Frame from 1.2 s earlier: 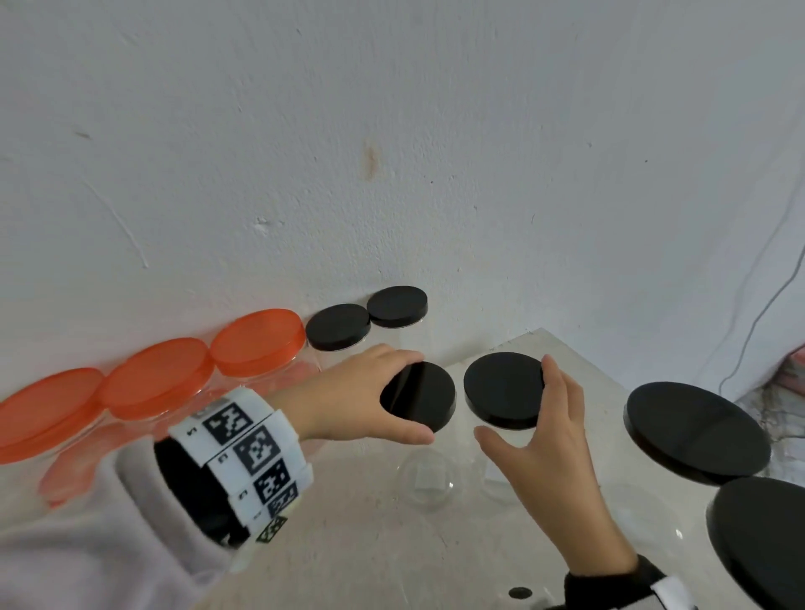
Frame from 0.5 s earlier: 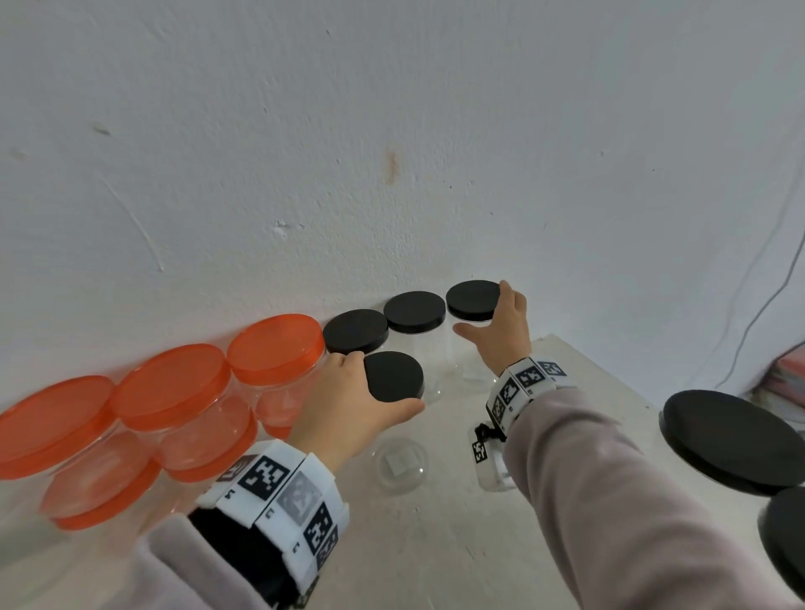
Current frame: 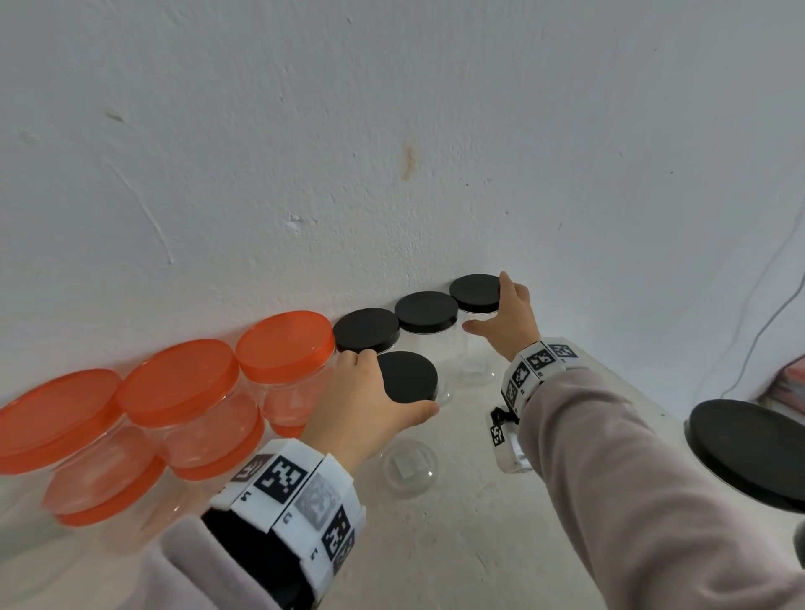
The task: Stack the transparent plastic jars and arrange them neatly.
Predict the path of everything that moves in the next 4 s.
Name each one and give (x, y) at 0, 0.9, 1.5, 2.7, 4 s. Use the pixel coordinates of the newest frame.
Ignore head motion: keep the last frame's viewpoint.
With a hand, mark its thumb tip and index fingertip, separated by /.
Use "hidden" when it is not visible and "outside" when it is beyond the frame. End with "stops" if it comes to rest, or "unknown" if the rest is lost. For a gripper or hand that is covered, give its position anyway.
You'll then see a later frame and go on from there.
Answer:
small clear jar with black lid: (407, 423) (418, 426) (442, 453) stops
clear jar with black lid: (477, 332) (516, 327) stops
clear jar with black lid: (737, 480) (737, 480) (737, 480) (495, 383) (471, 387)
clear jar with black lid: (800, 547) (800, 547) outside (561, 378) (523, 361)
left hand: (439, 399)/(387, 365) (430, 390)/(379, 357) (769, 484)/(735, 381) (517, 371)/(460, 334) (476, 368)/(412, 319)
right hand: (466, 323)/(504, 274) (772, 523)/outside outside (555, 361)/(573, 311) (508, 336)/(515, 302)

